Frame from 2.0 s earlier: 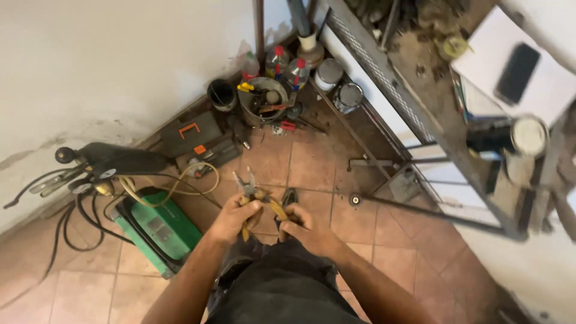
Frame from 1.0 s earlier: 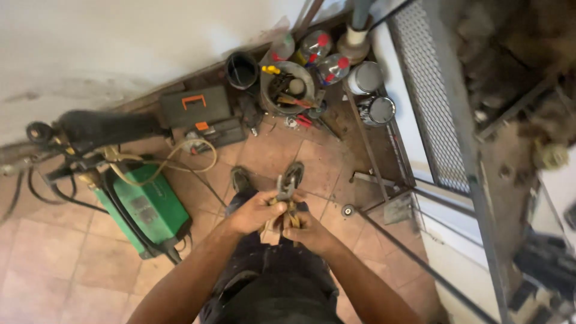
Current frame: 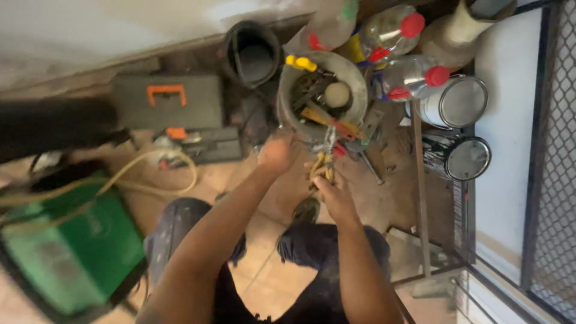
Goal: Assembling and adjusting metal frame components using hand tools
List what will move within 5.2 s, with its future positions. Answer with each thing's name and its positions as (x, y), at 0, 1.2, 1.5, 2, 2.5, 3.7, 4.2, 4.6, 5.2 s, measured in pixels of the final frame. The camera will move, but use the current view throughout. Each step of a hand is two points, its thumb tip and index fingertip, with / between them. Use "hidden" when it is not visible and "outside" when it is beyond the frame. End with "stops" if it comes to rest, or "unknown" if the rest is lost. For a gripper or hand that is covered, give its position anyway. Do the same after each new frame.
yellow-handled pliers: (324, 162) (370, 227) outside outside outside outside outside outside outside
adjustable wrench: hidden (326, 163) outside outside outside outside outside outside outside
left hand: (297, 148)/(293, 140) (297, 175)/(304, 180) outside outside unknown
right hand: (307, 174)/(307, 178) (360, 240)/(349, 240) outside outside outside outside outside outside outside

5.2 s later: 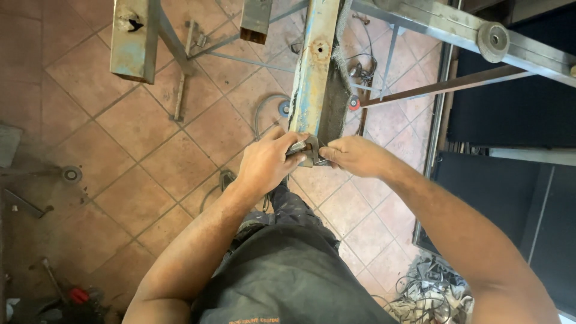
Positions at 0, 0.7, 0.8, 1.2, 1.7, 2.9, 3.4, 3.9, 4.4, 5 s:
yellow-handled pliers: (292, 151) (246, 175) (254, 172) (275, 182) (284, 181) (284, 185) (285, 188) (279, 183) (285, 184) (278, 184)
adjustable wrench: (326, 154) (330, 172) (330, 170) (328, 172) (328, 169) (326, 131) (353, 183) (336, 187) (345, 188) (321, 175)
left hand: (303, 156)/(298, 143) (259, 176)/(258, 171) (263, 181)/(265, 178) (280, 190)/(291, 174) (290, 182)/(298, 170) (290, 176)/(293, 177) (290, 175)/(295, 175) (305, 184)/(302, 175) (293, 170)/(296, 176) (301, 175)/(298, 183)
right hand: (317, 147)/(332, 168) (325, 166)/(328, 177) (327, 167)/(328, 177) (324, 166)/(328, 179) (323, 164)/(327, 179) (323, 129)/(338, 127) (345, 185)/(346, 194) (324, 175)/(318, 173) (346, 193)/(342, 203) (310, 173)/(310, 191)

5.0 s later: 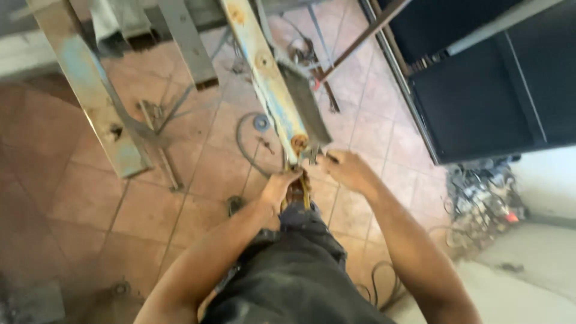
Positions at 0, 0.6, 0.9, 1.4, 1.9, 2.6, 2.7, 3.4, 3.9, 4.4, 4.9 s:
adjustable wrench: (328, 157) (321, 148) (323, 145) (322, 143) (322, 143) (321, 135) (328, 135) (327, 172) (316, 178) (316, 178) (326, 163)
left hand: (312, 167)/(313, 175) (304, 170)/(307, 174) (301, 170)/(306, 176) (301, 170)/(305, 178) (304, 169)/(306, 177) (304, 171)/(306, 177) (304, 174)/(306, 178) (308, 173)/(312, 175) (312, 176)/(313, 176) (313, 175)/(315, 176) (312, 168)/(315, 171)
right hand: (318, 161)/(327, 175) (316, 148)/(329, 168) (321, 143)/(332, 157) (317, 145)/(335, 155) (319, 143)/(337, 151) (326, 138)/(336, 138) (339, 141)/(338, 139) (321, 169)/(320, 184) (315, 176)/(308, 189) (312, 173)/(309, 189) (325, 164)/(331, 179)

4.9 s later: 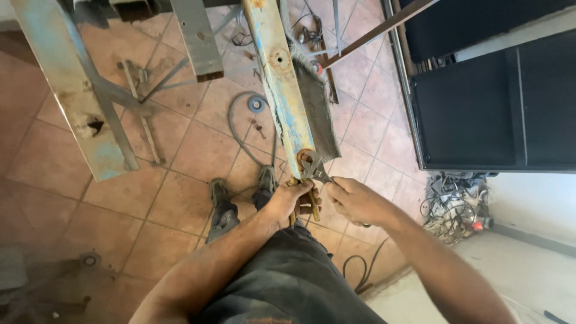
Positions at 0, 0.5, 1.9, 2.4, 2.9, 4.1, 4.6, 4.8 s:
yellow-handled pliers: (303, 198) (305, 201) (292, 201) (297, 204) (296, 197) (282, 197) stops
adjustable wrench: (330, 184) (328, 181) hidden hidden (371, 176) (331, 184) (331, 173) (324, 138)
left hand: (312, 184)/(314, 186) (313, 181)/(315, 188) (306, 188)/(306, 195) (313, 193)/(311, 192) (312, 190)/(313, 188) (301, 187)/(298, 194) stops

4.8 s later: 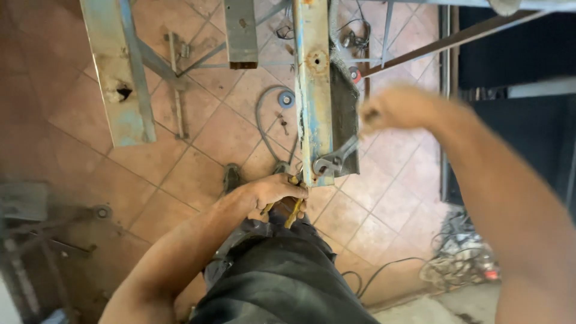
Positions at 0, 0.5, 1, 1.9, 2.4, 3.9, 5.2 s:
yellow-handled pliers: (290, 199) (306, 200) (296, 197) (298, 194) (296, 196) (302, 204) (299, 203)
adjustable wrench: (347, 148) (348, 202) (314, 210) (306, 217) (308, 214) (353, 147) (334, 201)
left hand: (311, 197)/(307, 202) (320, 190)/(318, 204) (319, 192)/(317, 200) (318, 192)/(317, 199) (318, 192)/(317, 200) (323, 196)/(320, 202) (317, 196)/(315, 201)
right hand: (371, 146)/(376, 140) (354, 222)/(352, 230) (306, 232)/(301, 235) (301, 227)/(292, 235) (301, 227)/(291, 233) (375, 138)/(380, 137) (338, 219)/(335, 228)

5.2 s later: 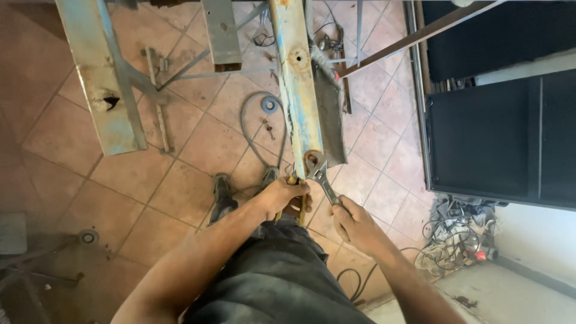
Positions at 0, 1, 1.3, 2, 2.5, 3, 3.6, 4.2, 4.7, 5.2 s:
yellow-handled pliers: (295, 196) (293, 194) (291, 194) (333, 211) (375, 204) (370, 189) (360, 189) (385, 213) (328, 234) (316, 230)
adjustable wrench: (328, 191) (292, 139) (361, 193) (326, 244) (374, 241) (384, 228) (349, 219) (332, 239) (332, 226) (384, 230)
rusty square metal tube with gray fabric strip: (301, 88) (301, 88) (301, 88) (301, 88) (321, 49) (316, 70) (313, 82) stops
left hand: (312, 188)/(310, 194) (313, 191)/(310, 190) (306, 189)/(308, 194) (342, 213)/(332, 187) (325, 146)/(310, 127) (294, 132)/(310, 131) (366, 236)/(347, 199) (318, 234)/(316, 216) (334, 217)/(339, 207) (320, 206)/(321, 203)
right hand: (334, 207)/(332, 216) (257, 107)/(254, 88) (366, 153)/(369, 150) (313, 234)/(316, 220) (370, 228)/(359, 206) (364, 214)/(359, 187) (353, 203)/(350, 193) (368, 224)/(375, 199) (324, 237)/(323, 218) (438, 218)/(428, 214)

